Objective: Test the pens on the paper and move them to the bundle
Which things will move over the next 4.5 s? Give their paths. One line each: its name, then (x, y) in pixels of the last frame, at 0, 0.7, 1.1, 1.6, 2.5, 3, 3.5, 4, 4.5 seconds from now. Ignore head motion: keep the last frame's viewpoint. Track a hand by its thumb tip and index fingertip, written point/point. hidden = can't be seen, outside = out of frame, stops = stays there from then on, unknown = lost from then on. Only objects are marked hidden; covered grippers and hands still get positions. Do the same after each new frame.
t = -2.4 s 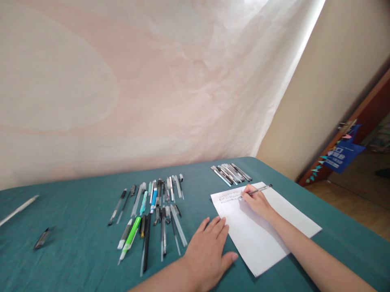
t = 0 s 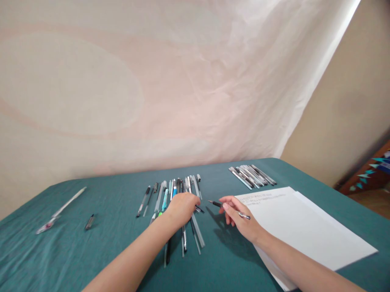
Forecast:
clear pen with black grip: (230, 210) (233, 203) (233, 203) (234, 205) (238, 204) (223, 197) (240, 179) (267, 175) hidden
dark pen cap: (199, 209) (205, 203) (206, 204) (210, 206) (217, 206) (210, 197) (227, 175) hidden hidden
left hand: (194, 207)/(199, 207) (201, 207)/(205, 204) (204, 208)/(208, 206) (212, 209)/(217, 207) (213, 208)/(221, 208) (203, 198)/(211, 197) (212, 217)/(213, 205) (216, 228)/(213, 222) (213, 226)/(214, 221)
right hand: (225, 205)/(220, 204) (231, 197)/(226, 201) (231, 197)/(225, 201) (231, 199)/(225, 204) (232, 199)/(226, 204) (237, 196)/(234, 199) (255, 186)/(252, 186) (276, 178)/(275, 180) unknown

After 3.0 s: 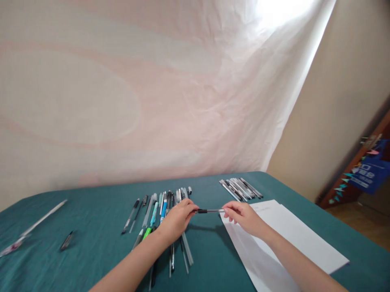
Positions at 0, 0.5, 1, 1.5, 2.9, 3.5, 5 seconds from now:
clear pen with black grip: (213, 211) (230, 192) (256, 188) hidden hidden hidden hidden
dark pen cap: (200, 211) (218, 188) hidden hidden hidden hidden hidden
frosted translucent pen barrel: (186, 246) (186, 246) hidden hidden (180, 242) (185, 239) (201, 209)
thin ink refill: (184, 256) hidden hidden hidden hidden hidden (187, 232)
left hand: (194, 212)/(202, 211) (202, 232)/(204, 219) (206, 244)/(203, 237) (203, 241)/(204, 236) (174, 233)/(180, 229) (173, 229)/(180, 227) (185, 237)/(192, 237)
right hand: (226, 210)/(223, 212) (244, 200)/(241, 200) (263, 192)/(262, 193) unknown

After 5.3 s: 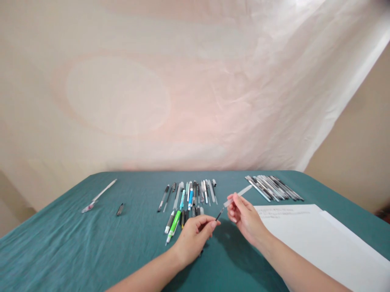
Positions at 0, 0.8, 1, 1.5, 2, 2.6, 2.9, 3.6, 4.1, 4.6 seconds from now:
frosted translucent pen barrel: (238, 195) (227, 206) (221, 200) (190, 197) (182, 199) (185, 201) (188, 203) (191, 209) stops
thin ink refill: (216, 219) (211, 219) (209, 216) (203, 216) (205, 205) (207, 208) (209, 212) hidden hidden hidden
left hand: (216, 223)/(221, 225) (215, 216)/(216, 222) (210, 210)/(211, 220) (195, 200)/(197, 202) (196, 205)/(196, 200) (200, 207)/(199, 203) (202, 209)/(202, 205) (211, 218)/(212, 212) stops
right hand: (235, 196)/(229, 200) (217, 214)/(214, 219) (217, 213)/(213, 214) (209, 229)/(202, 223) (212, 229)/(208, 229) (218, 219)/(216, 217) (219, 216)/(219, 213) (218, 220)/(215, 219) stops

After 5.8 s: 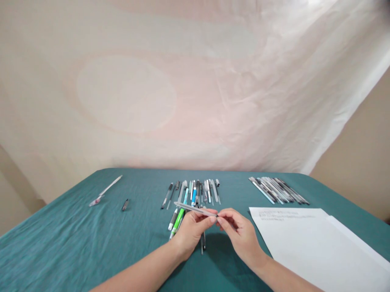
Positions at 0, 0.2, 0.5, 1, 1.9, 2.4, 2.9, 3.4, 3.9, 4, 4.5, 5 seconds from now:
left hand: (215, 219)/(217, 213) (215, 218)/(217, 212) (216, 218)/(218, 213) (215, 215)/(214, 207) (210, 211)/(210, 210) (210, 211)/(210, 210) (210, 210)/(210, 211) (212, 212)/(211, 211) stops

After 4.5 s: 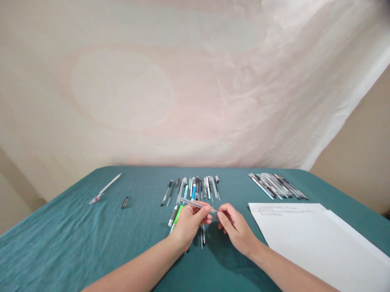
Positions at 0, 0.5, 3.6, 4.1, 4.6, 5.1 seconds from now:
frosted translucent pen barrel: (199, 205) (198, 205) (229, 241) (239, 244) (242, 243) (319, 207)
left hand: (211, 208)/(210, 207) (212, 209)/(211, 207) (239, 254)/(241, 266) (242, 259)/(245, 267) (243, 264)/(245, 280) (249, 285)/(257, 277)

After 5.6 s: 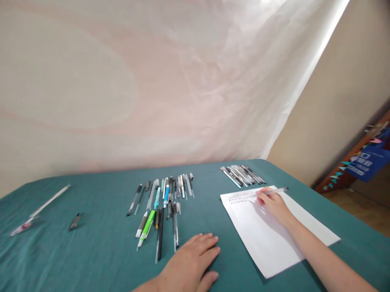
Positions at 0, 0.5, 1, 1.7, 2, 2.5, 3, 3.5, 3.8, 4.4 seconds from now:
frosted translucent pen barrel: (272, 192) (270, 193) (268, 194) (268, 194) (268, 195) (268, 194) (268, 195) (271, 195) (253, 200) (222, 209)
small black pen end plug: (286, 189) (284, 190) (283, 190) (283, 190) (283, 190) (283, 189) (283, 189) (286, 192) (269, 201) (236, 217)
left hand: (217, 281)/(226, 253) (217, 280)/(225, 252) (215, 274)/(222, 249) (215, 276)/(223, 250) (215, 275)/(224, 249) (215, 276)/(224, 250) (215, 276)/(224, 250) (215, 282)/(222, 252) (205, 254)/(211, 238) (181, 211)/(185, 205)
right hand: (257, 193)/(259, 197) (255, 195)/(256, 199) (255, 195)/(256, 200) (256, 196)/(257, 201) (256, 196)/(257, 200) (256, 196)/(257, 200) (257, 196)/(258, 200) (256, 196)/(258, 201) (238, 201)/(235, 202) (214, 204)/(208, 201)

